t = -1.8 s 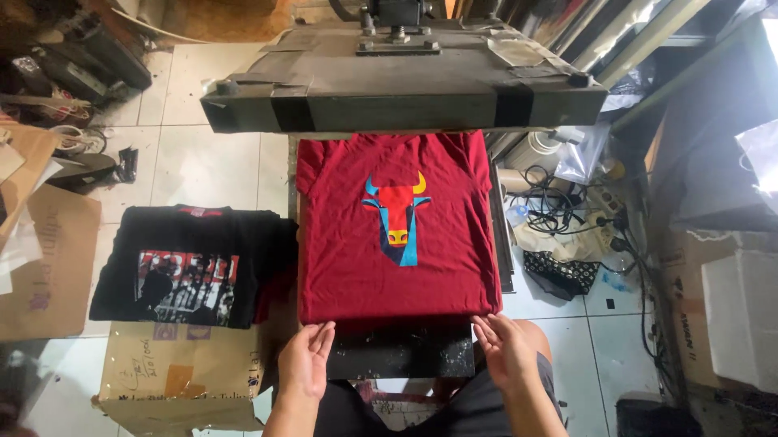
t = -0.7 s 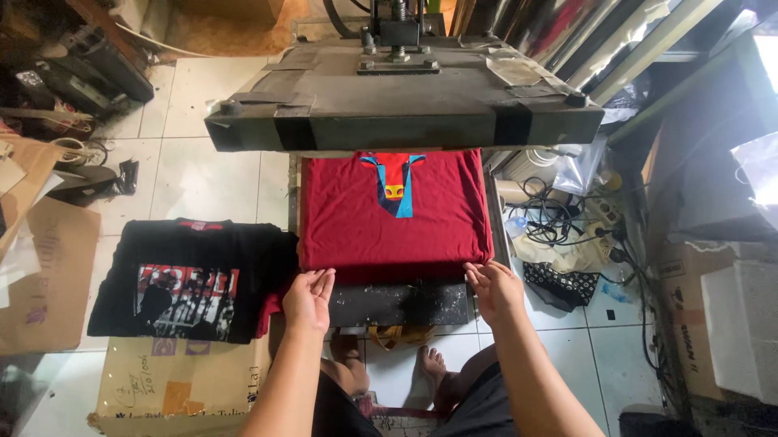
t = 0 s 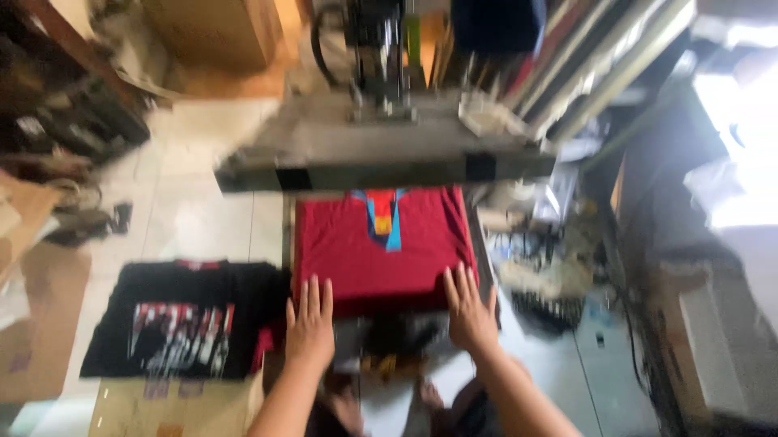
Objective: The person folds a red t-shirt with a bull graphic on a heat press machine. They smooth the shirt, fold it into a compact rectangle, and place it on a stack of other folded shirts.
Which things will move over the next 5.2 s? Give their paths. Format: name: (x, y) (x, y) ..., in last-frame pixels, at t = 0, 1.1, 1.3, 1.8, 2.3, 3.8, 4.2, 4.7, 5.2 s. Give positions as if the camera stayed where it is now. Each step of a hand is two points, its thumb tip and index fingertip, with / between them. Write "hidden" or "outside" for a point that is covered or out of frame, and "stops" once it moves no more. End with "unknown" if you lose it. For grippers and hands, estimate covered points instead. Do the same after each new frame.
heat press top plate with cloth-wrapped handle: (387, 140) (387, 140) (387, 140) outside (405, 5) (391, 177) (390, 188) stops
left hand: (321, 318)/(327, 282) (390, 211)/(388, 156) (387, 207)/(391, 154) unknown
right hand: (457, 312)/(446, 271) (400, 217)/(405, 158) (404, 206)/(402, 154) unknown

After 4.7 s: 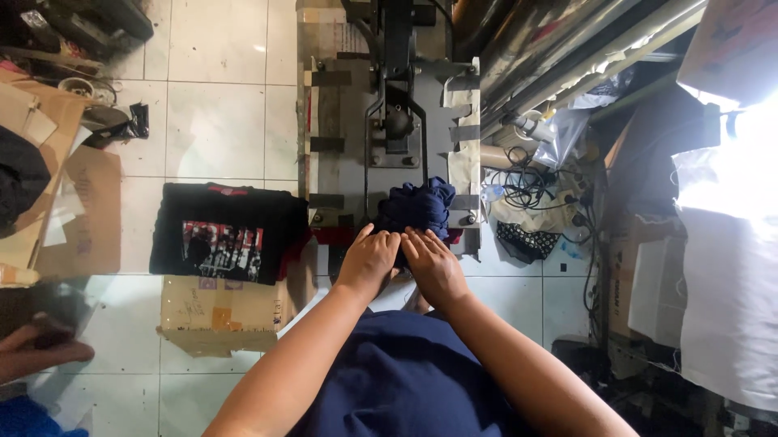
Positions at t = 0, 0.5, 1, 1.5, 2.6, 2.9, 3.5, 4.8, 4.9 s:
red t-shirt with bull graphic: (389, 209) (389, 209) (389, 209) (389, 209) (389, 209) (389, 209) (389, 209) (389, 190) (388, 193)
heat press top plate with cloth-wrapped handle: (394, 152) (395, 153) (394, 151) (394, 149) (398, 123) stops
left hand: (395, 272)/(393, 242) (395, 274)/(393, 242) (395, 273)/(393, 242) (393, 278)/(400, 232) outside outside (373, 161)/(377, 108) (326, 224)/(310, 222) (324, 224)/(309, 222)
right hand: (411, 250)/(402, 237) (411, 251)/(402, 237) (410, 253)/(401, 236) (416, 268)/(405, 232) outside outside (652, 1)/outside (454, 223)/(463, 221) (453, 224)/(463, 222)

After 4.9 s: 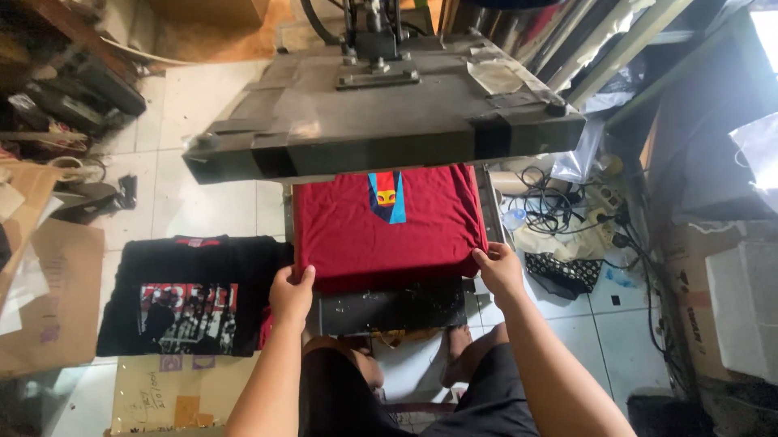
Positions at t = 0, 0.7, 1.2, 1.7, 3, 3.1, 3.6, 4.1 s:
red t-shirt with bull graphic: (387, 221) (388, 221) (388, 221) (390, 225) (387, 249) (389, 254) (392, 290) (393, 286)
sliding heat press base plate with reddish pad: (387, 218) (389, 222) (388, 220) (391, 229) hidden hidden (391, 306) (391, 306)
left hand: (311, 267)/(294, 268) (315, 274)/(298, 279) (311, 264)/(301, 272) (311, 284)/(302, 293) (305, 333)/(298, 333) (296, 332)/(293, 332) (324, 335)/(301, 327) (309, 315)/(304, 314)
right hand: (472, 249)/(485, 246) (473, 254)/(489, 259) (474, 248)/(480, 258) (472, 266)/(478, 275) (477, 320)/(479, 304) (488, 326)/(487, 308) (467, 319)/(479, 319) (486, 292)/(490, 293)

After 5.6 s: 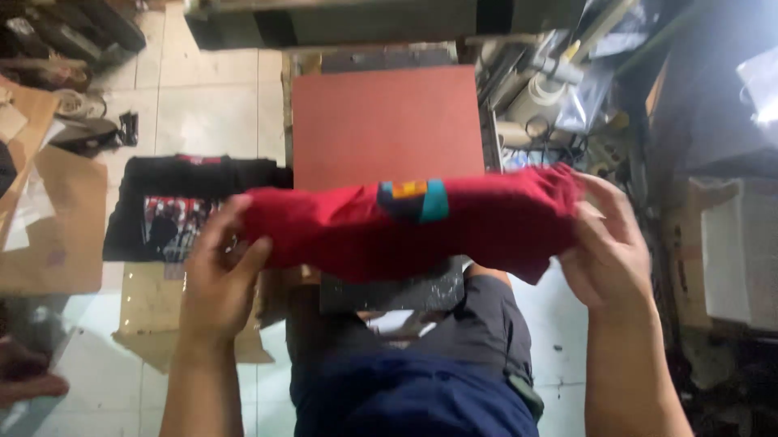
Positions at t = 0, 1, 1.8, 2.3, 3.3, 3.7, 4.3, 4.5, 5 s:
red t-shirt with bull graphic: (407, 225) (403, 240) (403, 142) (388, 188) stops
left hand: (263, 242)/(249, 199) (234, 249)/(218, 211) (186, 125)/(200, 113) (294, 268)/(298, 259) (366, 254)/(357, 226) (380, 236)/(379, 208) (365, 262)/(361, 232) (342, 261)/(334, 232) (374, 271)/(384, 239)
right hand: (581, 209)/(572, 175) (583, 239)/(596, 209) (639, 104)/(622, 118) (487, 264)/(483, 258) (369, 245)/(372, 209) (399, 252)/(403, 213) (393, 269)/(388, 236) (429, 256)/(430, 226) (406, 256)/(404, 232)

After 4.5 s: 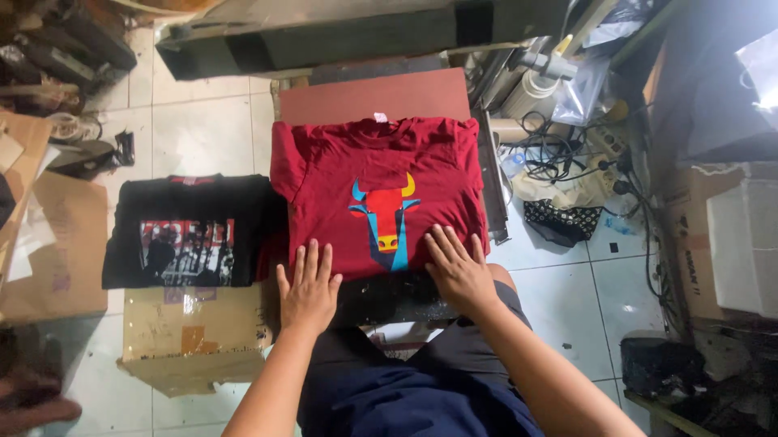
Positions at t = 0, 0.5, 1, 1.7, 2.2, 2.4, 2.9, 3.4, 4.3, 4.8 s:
red t-shirt with bull graphic: (383, 199) (384, 200) (385, 199) (382, 200) (384, 201) (385, 203) (382, 199) (379, 204) (402, 246) (406, 240)
left hand: (339, 277)/(330, 247) (372, 285)/(381, 252) (379, 285)/(377, 266) (382, 267)/(388, 243) (367, 293)/(373, 269) (355, 296)/(356, 281) (305, 256)/(295, 256) (291, 252)/(286, 254) (270, 275)/(254, 232) (219, 301)/(197, 251)
right hand: (426, 268)/(426, 237) (403, 268)/(400, 244) (394, 220)/(399, 188) (399, 281)/(386, 252) (384, 274)/(379, 236) (407, 292)/(398, 266) (477, 237)/(487, 240) (483, 232)/(491, 232) (533, 206)/(532, 156) (616, 243)/(609, 189)

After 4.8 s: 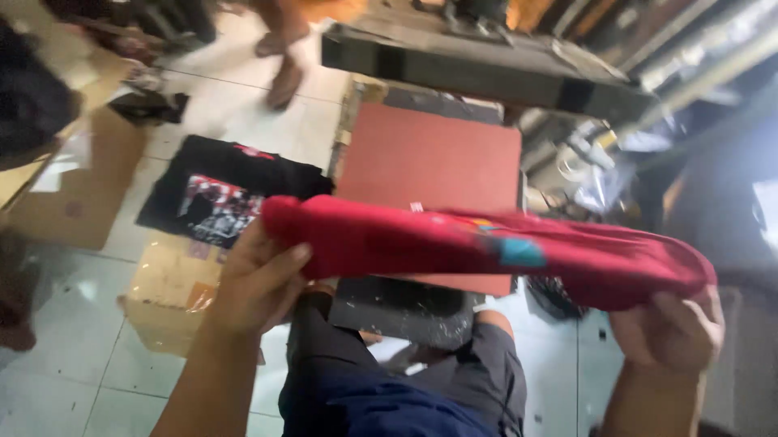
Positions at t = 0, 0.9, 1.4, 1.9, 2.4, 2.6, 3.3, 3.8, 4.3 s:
red t-shirt with bull graphic: (486, 246) (416, 266) (430, 261) (453, 245) (460, 232) (457, 233) (469, 239) (463, 226) (450, 230)
left hand: (304, 253)/(297, 205) (360, 282)/(357, 282) (332, 241)/(332, 249) (326, 207)/(323, 193) (317, 199)/(308, 167) (313, 200)/(305, 161) (308, 200)/(311, 173) (311, 184)/(315, 161) (288, 173)/(308, 166)
right hand: (663, 297)/(664, 252) (494, 281)/(500, 290) (525, 279)/(529, 273) (605, 251)/(611, 242) (623, 265)/(636, 238) (613, 260)/(639, 220) (637, 266)/(651, 250) (621, 258)/(633, 237) (615, 237)/(619, 233)

